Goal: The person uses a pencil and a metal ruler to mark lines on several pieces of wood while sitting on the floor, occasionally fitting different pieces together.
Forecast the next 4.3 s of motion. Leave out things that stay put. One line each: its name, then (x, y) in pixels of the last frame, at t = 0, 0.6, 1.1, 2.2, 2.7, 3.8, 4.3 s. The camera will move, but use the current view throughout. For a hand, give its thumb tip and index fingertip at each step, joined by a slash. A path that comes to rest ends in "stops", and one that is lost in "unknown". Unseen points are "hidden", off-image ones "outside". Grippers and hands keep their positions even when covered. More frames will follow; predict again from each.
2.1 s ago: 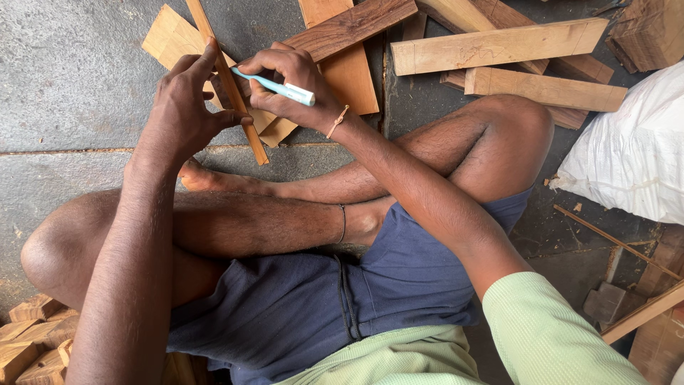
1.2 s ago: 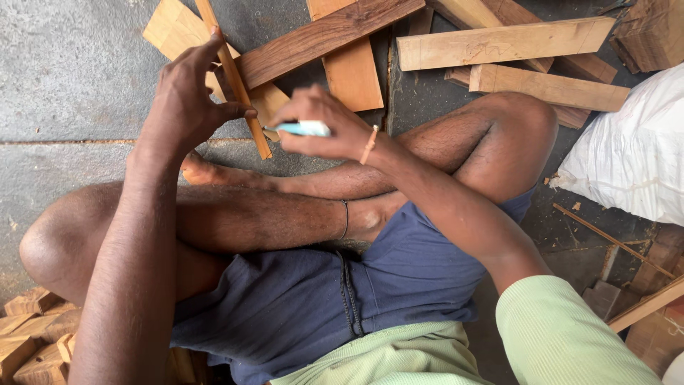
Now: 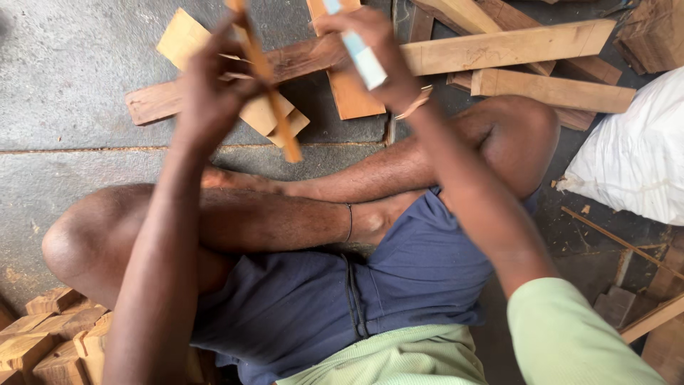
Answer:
light blue pen: (358, 48) (384, 33) (344, 40) (338, 36) (406, 16) (352, 46) (350, 46)
thin wooden straightedge strip: (265, 80) (307, 56) (317, 55) (314, 48) (318, 53) stops
dark reddish-brown plank: (256, 73) (242, 64) stops
left hand: (258, 74)/(244, 32) (325, 83)/(288, 9) (333, 93)/(292, 6) (335, 94)/(293, 3) (334, 95)/(296, 0) (333, 97)/outside (331, 101)/outside
right hand: (315, 61)/(313, 32) (363, 33)/(349, 17) (332, 59)/(322, 26) (325, 58)/(317, 19) (365, 4)/(342, 13) (335, 46)/(327, 25) (334, 46)/(326, 26)

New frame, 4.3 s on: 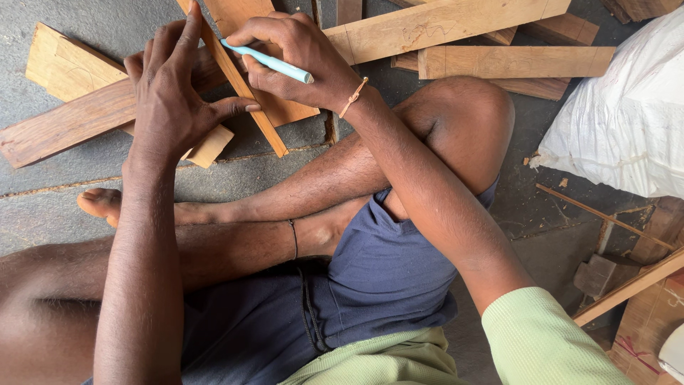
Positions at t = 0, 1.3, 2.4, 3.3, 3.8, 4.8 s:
light blue pen: (267, 61) (268, 56) (276, 81) (302, 74) (245, 69) (239, 19)
thin wooden straightedge strip: (232, 74) (232, 76) (235, 80) (229, 85) (24, 136) outside
dark reddish-brown plank: (123, 104) (123, 104) (123, 104) (123, 104) (140, 110) (362, 67)
left hand: (260, 123)/(195, 12) (257, 125)/(192, 14) (253, 126)/(191, 18) (222, 76)/(180, 16) outside outside
right hand: (246, 65)/(234, 42) (246, 62)/(234, 35) (255, 80)/(243, 65) (272, 83)/(257, 68) (226, 109)/(192, 44) (211, 55)/(214, 20)

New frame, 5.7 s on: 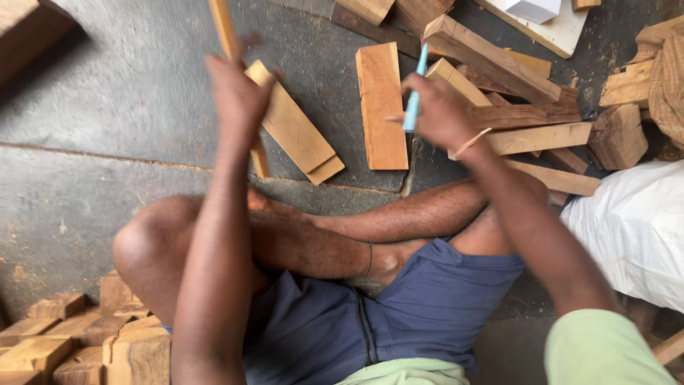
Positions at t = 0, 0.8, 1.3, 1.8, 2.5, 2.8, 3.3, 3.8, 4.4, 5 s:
light blue pen: (416, 88) (367, 86) (382, 37) (377, 61) (371, 93) (328, 137) (312, 152) (313, 154) (330, 151) (318, 124)
thin wooden straightedge strip: (239, 80) (226, 63) (186, 21) (153, 31) (230, 103) (264, 112) (262, 116) (268, 119) (274, 120) (280, 125)
long tan plank: (369, 9) (369, 9) (369, 9) (355, 51) (337, 105) (341, 97) stops
yellow wood block with tenons: (292, 124) (266, 115) (254, 114) stops
orange wood block: (382, 106) (365, 85) (373, 103) stops
left hand: (269, 73)/(235, 36) (285, 117)/(238, 80) (217, 75)/(201, 22) (159, 33)/outside (239, 115)/(245, 76) (259, 112)/(264, 82) (276, 149)/(257, 85) (281, 149)/(260, 86) (279, 146)/(268, 86) (282, 148)/(271, 86)
right hand: (390, 130)/(409, 100) (359, 114)/(358, 86) (338, 56)/(361, 21) unknown

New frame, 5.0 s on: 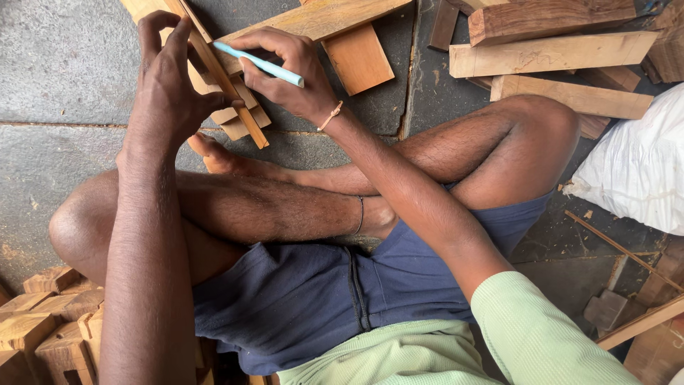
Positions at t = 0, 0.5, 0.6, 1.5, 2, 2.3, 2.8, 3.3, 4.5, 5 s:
light blue pen: (259, 64) (252, 64) (250, 65) (251, 66) (311, 112) (419, 6) (347, 24) (382, 33) (368, 32) (366, 31)
thin wooden straightedge strip: (218, 71) (218, 72) (217, 73) (218, 71) (216, 69) (205, 55) (239, 46) (323, 40) stops
long tan plank: (315, 20) (315, 20) (315, 20) (315, 20) (315, 20) (312, 18) (238, 62) (228, 57) stops
left hand: (230, 100)/(190, 18) (229, 97)/(188, 17) (229, 98)/(188, 13) (232, 100)/(191, 12) (232, 101)/(188, 12) (229, 90)/outside (233, 35)/outside (327, 45)/outside (330, 89)/outside (334, 87)/outside
right hand: (242, 63)/(233, 46) (235, 65)/(229, 48) (234, 67)/(229, 50) (238, 71)/(231, 53) (293, 115)/(287, 97) (389, 21)/outside (334, 49)/(322, 10) (355, 84)/(354, 33) (346, 24)/(349, 5) (345, 24)/(349, 7)

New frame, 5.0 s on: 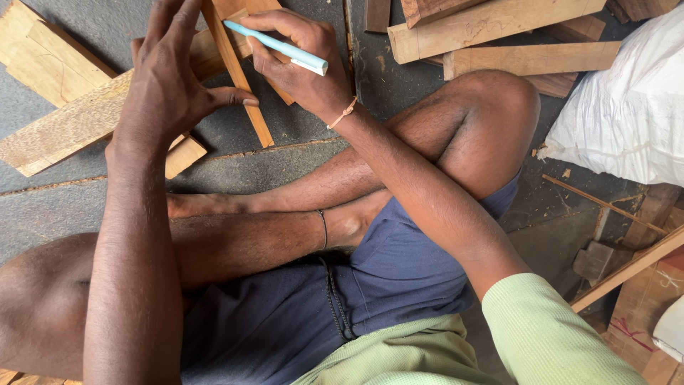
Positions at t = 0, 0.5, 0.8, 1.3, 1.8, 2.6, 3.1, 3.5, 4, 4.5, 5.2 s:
light blue pen: (275, 47) (276, 47) (276, 44) (276, 45) (297, 86) (310, 74) (219, 101) (417, 26) outside outside outside
thin wooden straightedge strip: (234, 66) (238, 65) (238, 65) (239, 65) (240, 67) (224, 57) outside outside outside outside outside
long tan plank: (123, 96) (123, 96) (123, 96) (123, 96) (123, 96) (123, 96) (172, 127) (323, 23) outside outside outside
left hand: (255, 112)/outside (259, 110)/(202, 1) (257, 111)/(202, 1) (256, 110)/(201, 4) (257, 110)/outside (236, 76)/outside (113, 38)/outside outside outside outside outside
right hand: (249, 44)/(248, 24) (249, 40)/(246, 25) (248, 37)/(245, 21) (247, 40)/(246, 23) (275, 80)/(273, 82) (278, 76)/(268, 46) (220, 128)/(182, 87) (374, 66)/(389, 17) (383, 9)/outside (363, 18)/outside (340, 12)/outside

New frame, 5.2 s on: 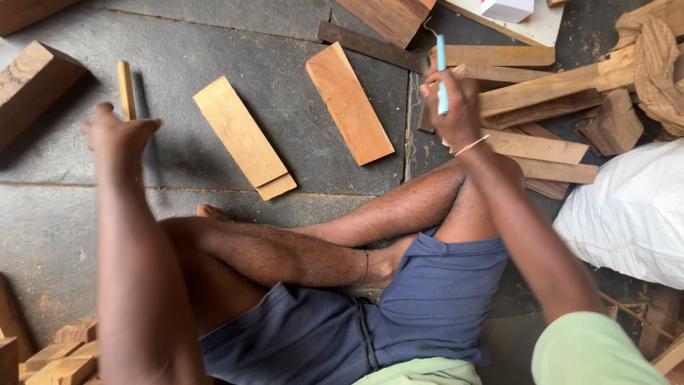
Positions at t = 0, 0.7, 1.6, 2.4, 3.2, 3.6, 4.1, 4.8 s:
light blue pen: (441, 75) (381, 99) hidden (461, 47) (372, 80) (374, 79) (368, 81) (380, 91)
thin wooden straightedge strip: (129, 112) (144, 133) stops
yellow wood block with tenons: (244, 137) (219, 124) (219, 122) (274, 133) (310, 121) (313, 116) (307, 112) (301, 110)
orange wood block: (349, 104) (353, 93) (308, 10) (308, 10) (308, 10) (308, 10) hidden hidden
brown wooden bar: hidden hidden hidden (394, 66) (326, 141) (323, 130) (321, 128) (307, 128)
left hand: (159, 124)/(111, 107) (231, 124)/(181, 77) (245, 120)/(176, 78) (283, 152)/(285, 114) (290, 179)/(276, 121) (266, 145)/(284, 115) (264, 140)/(281, 109) (252, 159)/(234, 126)
right hand: (419, 92)/(425, 83) (370, 111)/(366, 95) unknown

